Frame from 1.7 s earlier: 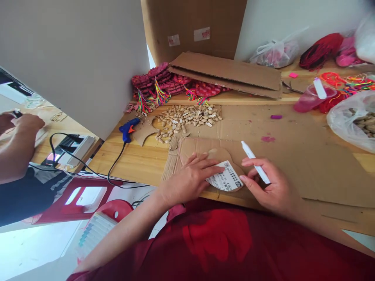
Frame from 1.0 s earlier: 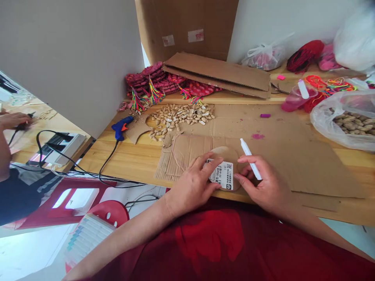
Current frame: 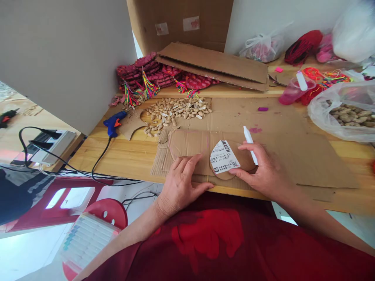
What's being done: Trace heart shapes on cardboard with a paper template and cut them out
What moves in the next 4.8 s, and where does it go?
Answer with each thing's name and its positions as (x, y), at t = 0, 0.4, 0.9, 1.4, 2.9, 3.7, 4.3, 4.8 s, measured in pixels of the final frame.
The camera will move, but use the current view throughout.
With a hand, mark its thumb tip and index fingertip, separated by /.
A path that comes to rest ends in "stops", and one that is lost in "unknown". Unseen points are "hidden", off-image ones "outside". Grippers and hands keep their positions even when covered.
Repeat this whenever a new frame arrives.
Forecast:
pink-edged cardboard heart template with label: (231, 159) (225, 160) stops
white marker pen: (251, 145) (244, 147) (239, 143) (238, 143) (250, 153) stops
left hand: (213, 185)/(204, 157) (211, 180)/(199, 151) (209, 178)/(207, 160) (209, 176)/(208, 162) stops
right hand: (231, 167)/(240, 149) (220, 169)/(235, 152) (219, 169)/(229, 153) (219, 168)/(228, 152) (244, 172)/(237, 155) (241, 174)/(236, 160) stops

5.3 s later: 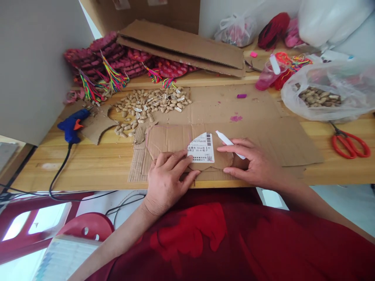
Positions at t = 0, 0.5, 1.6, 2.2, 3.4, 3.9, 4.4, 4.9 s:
left hand: (196, 170)/(192, 158) (195, 169)/(192, 158) (197, 170)/(191, 159) (192, 173)/(192, 159) (199, 171)/(202, 154) (188, 173)/(181, 147) (190, 173)/(188, 150) (193, 169)/(197, 161)

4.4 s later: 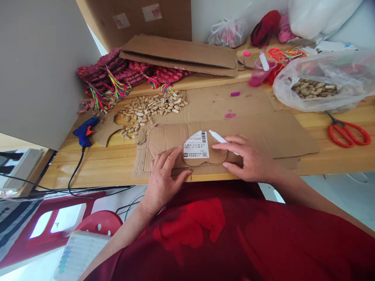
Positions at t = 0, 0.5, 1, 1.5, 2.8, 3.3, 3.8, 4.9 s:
pink-edged cardboard heart template with label: (204, 148) (204, 148) (206, 142) (221, 128) (224, 121) (223, 123) (223, 119) (213, 112)
white marker pen: (221, 140) (222, 141) (228, 137) (251, 113) (251, 98) stops
small plain cardboard cutout: hidden hidden hidden hidden hidden (246, 60) (262, 10) (215, 103)
left hand: (187, 169)/(184, 147) (190, 164)/(193, 157) (190, 158)/(193, 140) (221, 124)/(216, 124) (221, 111)/(219, 112) (221, 113)/(221, 114) (220, 109)/(219, 110) (211, 102)/(204, 98)
right hand: (226, 161)/(213, 147) (223, 162)/(214, 148) (225, 156)/(217, 146) (253, 120)/(240, 133) (261, 43)/(264, 43) (242, 58)/(244, 56) (243, 26)/outside (222, 112)/(230, 76)

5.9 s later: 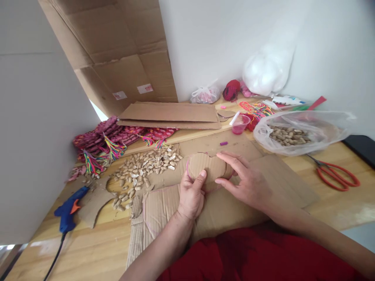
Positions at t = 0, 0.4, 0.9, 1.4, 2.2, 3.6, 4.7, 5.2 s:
pink-edged cardboard heart template with label: (208, 173) (208, 173) (210, 174) (222, 162) (225, 141) (205, 166) stops
long folded cardboard sheet: (170, 115) (170, 115) (170, 115) (170, 115) (170, 115) (155, 114) (169, 101) (166, 102)
small plain cardboard cutout: (209, 166) (208, 167) (210, 167) (213, 142) (221, 111) hidden hidden hidden
left hand: (206, 170)/(198, 158) (205, 169)/(196, 156) (206, 170)/(199, 159) (207, 170)/(206, 166) (207, 169)/(209, 169) (203, 166)/(203, 163) stops
right hand: (219, 176)/(218, 155) (219, 176)/(218, 156) (216, 179)/(216, 155) (222, 128)/(216, 124) (217, 117)/(215, 112) (191, 121)/(190, 114) (188, 98)/(195, 85) (201, 98)/(203, 91)

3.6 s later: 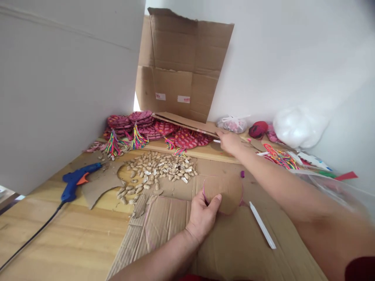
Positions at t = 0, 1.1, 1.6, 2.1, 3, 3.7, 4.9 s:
pink-edged cardboard heart template with label: (223, 194) (224, 194) (223, 194) (223, 194) (225, 191) (228, 195) (232, 199)
long folded cardboard sheet: (187, 124) (205, 118) (202, 118) (207, 125) stops
left hand: (224, 193)/(220, 189) (224, 193)/(222, 189) (224, 193)/(221, 188) (224, 192)/(222, 191) (222, 190)/(215, 177) (218, 190)/(214, 178) (217, 193)/(215, 182)
right hand: (215, 143)/(216, 137) (221, 122)/(230, 114) (232, 127)/(235, 122) unknown

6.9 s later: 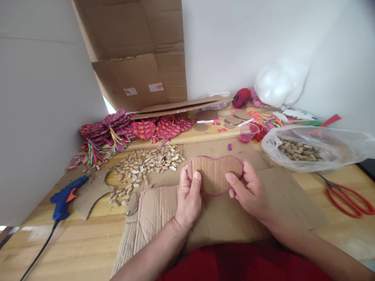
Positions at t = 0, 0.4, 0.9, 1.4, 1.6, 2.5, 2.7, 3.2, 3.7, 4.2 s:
right hand: (226, 174)/(228, 172) (228, 174)/(231, 175) (229, 176)/(233, 177) (229, 175)/(231, 176) (229, 174)/(228, 173) (230, 171)/(228, 168) (231, 170)/(228, 168) (231, 171)/(229, 172) (231, 170)/(232, 175) (233, 172)/(233, 179)

